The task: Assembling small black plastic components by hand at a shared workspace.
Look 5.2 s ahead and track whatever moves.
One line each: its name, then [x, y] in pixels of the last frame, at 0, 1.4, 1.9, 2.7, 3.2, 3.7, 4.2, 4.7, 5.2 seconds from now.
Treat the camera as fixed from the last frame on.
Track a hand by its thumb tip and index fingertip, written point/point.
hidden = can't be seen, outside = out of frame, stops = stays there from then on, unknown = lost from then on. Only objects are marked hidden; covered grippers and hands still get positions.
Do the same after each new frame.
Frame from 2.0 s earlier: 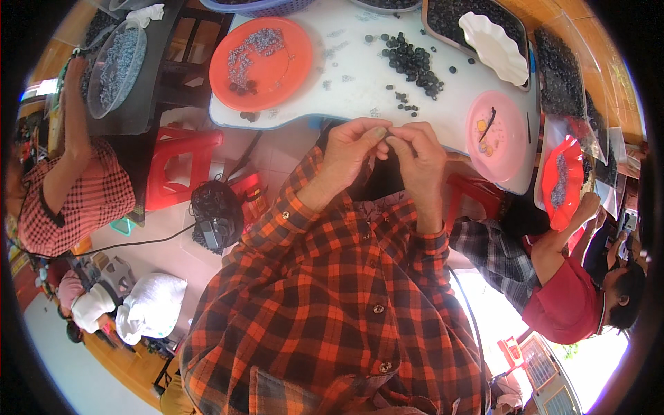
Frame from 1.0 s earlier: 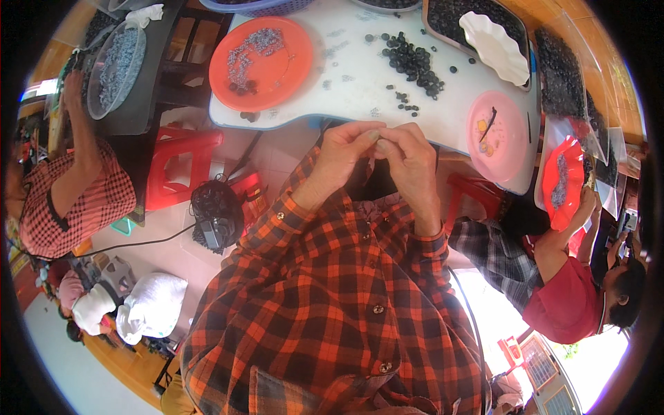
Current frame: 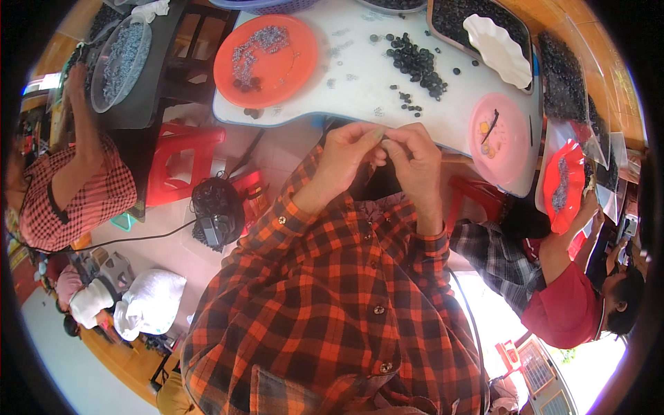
round black plastic cap: [383, 137] hidden hidden [375, 137] [385, 134] [387, 138] [399, 145] [393, 150] [380, 133]
left hand: [379, 132]/[386, 132] [377, 136]/[391, 127] [381, 137]/[392, 131] [364, 137]/[384, 129] [368, 127]/[381, 123] [391, 144]/[390, 135] [398, 159]/[403, 138] [394, 163]/[399, 145] [380, 135]/[385, 124]
right hand: [390, 139]/[390, 132] [391, 143]/[390, 133] [392, 141]/[389, 135] [394, 142]/[393, 132] [396, 141]/[396, 132] [397, 144]/[395, 134] [410, 148]/[406, 141] [405, 153]/[401, 150] [399, 145]/[395, 150]

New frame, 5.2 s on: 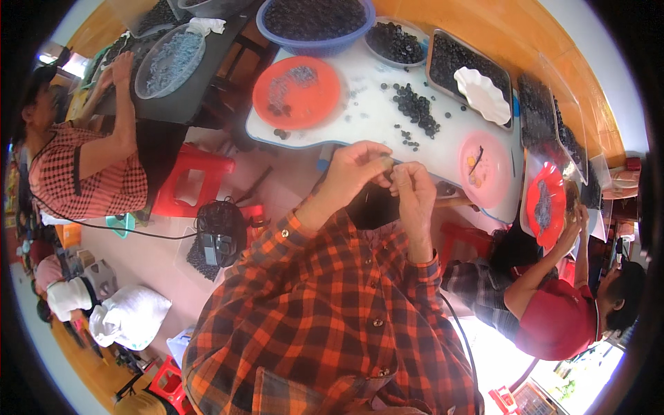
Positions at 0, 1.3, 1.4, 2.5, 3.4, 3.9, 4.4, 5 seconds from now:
round black plastic cap: hidden hidden hidden hidden hidden [417, 150] [401, 149] [377, 147]
left hand: [386, 159]/[390, 152] [365, 148]/[363, 143] [367, 149]/[366, 144] [378, 147]/[379, 142] [422, 145]/[423, 137] [414, 154]/[418, 147] [395, 149]/[403, 148] [370, 145]/[377, 142]
right hand: [401, 168]/[397, 173] [415, 164]/[413, 166] [414, 165]/[413, 166] [393, 157]/[398, 155] [432, 164]/[434, 164] [434, 154]/[431, 154] [415, 155]/[415, 154] [405, 161]/[407, 160]

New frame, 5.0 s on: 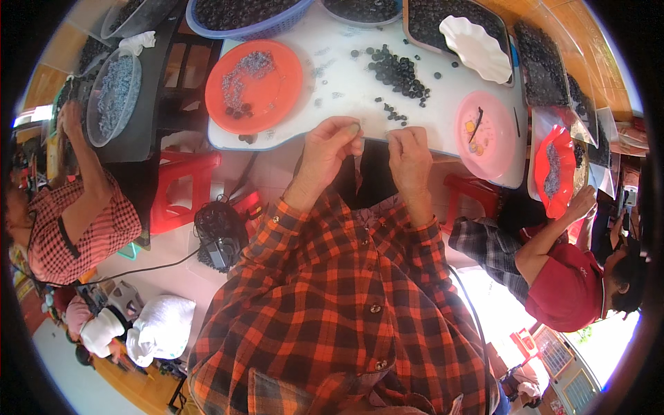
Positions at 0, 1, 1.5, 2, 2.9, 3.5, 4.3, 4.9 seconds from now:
round black plastic cap: [358, 128] [360, 155] [358, 157] [350, 147] [360, 150] stops
left hand: [349, 128]/[357, 121] [354, 154]/[363, 153] [354, 152]/[361, 153] [346, 142]/[354, 141] [352, 145]/[363, 144] [356, 145]/[366, 143] stops
right hand: [393, 136]/[395, 134] [363, 159]/[368, 153] [362, 160]/[368, 155] [374, 154]/[386, 149] [400, 128]/[402, 122] [396, 125]/[400, 121] [372, 145]/[373, 144] [372, 147]/[375, 146]

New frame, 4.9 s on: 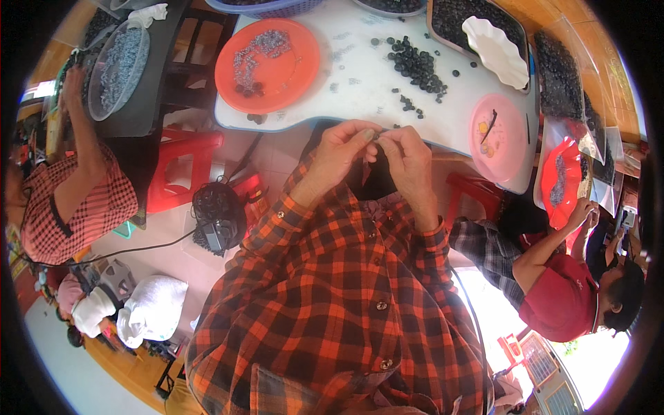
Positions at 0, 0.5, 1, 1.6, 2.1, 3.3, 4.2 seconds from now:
round black plastic cap: [375, 135] [376, 135] [373, 134] [371, 138] [372, 137] [390, 131] [397, 135]
left hand: [369, 132]/[379, 129] [370, 132]/[381, 129] [365, 130]/[379, 127] [363, 133]/[374, 132] [363, 131]/[374, 130] [380, 127]/[395, 125] [388, 131]/[400, 124]
right hand: [385, 138]/[388, 138] [384, 136]/[390, 136] [385, 137]/[383, 137] [409, 133]/[412, 129] [398, 129]/[399, 121] [412, 137]/[408, 125] [403, 140]/[404, 128]

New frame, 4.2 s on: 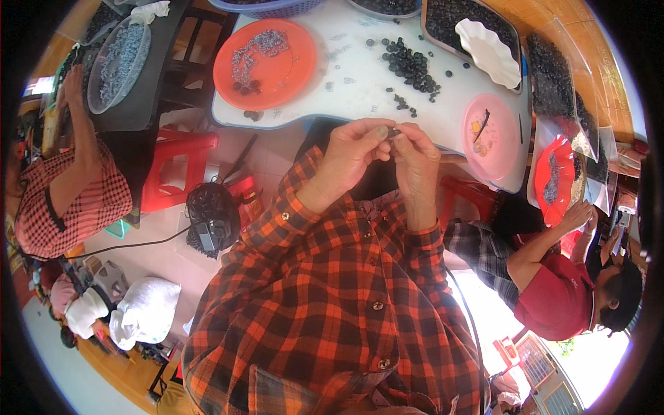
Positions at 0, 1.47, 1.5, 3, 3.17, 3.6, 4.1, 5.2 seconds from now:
left hand: [382, 128]/[394, 122] [379, 132]/[389, 121] [379, 131]/[389, 121] [379, 130]/[391, 124] [380, 132]/[391, 125] [378, 137]/[388, 130] [379, 142]/[385, 134] [331, 67]/[342, 72]
right hand: [397, 138]/[398, 126] [392, 139]/[395, 131] [392, 139]/[396, 131] [396, 138]/[400, 132] [396, 139]/[400, 133] [392, 142]/[395, 136] [385, 147]/[384, 141] [400, 135]/[403, 123]

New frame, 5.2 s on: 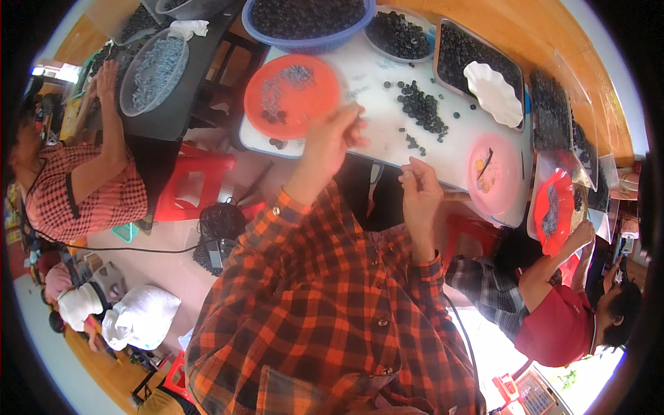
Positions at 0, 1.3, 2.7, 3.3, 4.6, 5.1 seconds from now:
left hand: [351, 106]/[360, 110] [389, 145]/[384, 140] [421, 126]/[428, 121] [401, 128]/[406, 124] [401, 147]/[413, 142] [399, 150]/[407, 148]
right hand: [410, 171]/[412, 160] [401, 175]/[404, 166] [418, 163]/[417, 159] [421, 159]/[420, 158] [423, 158]/[423, 156] [424, 166]/[423, 158]

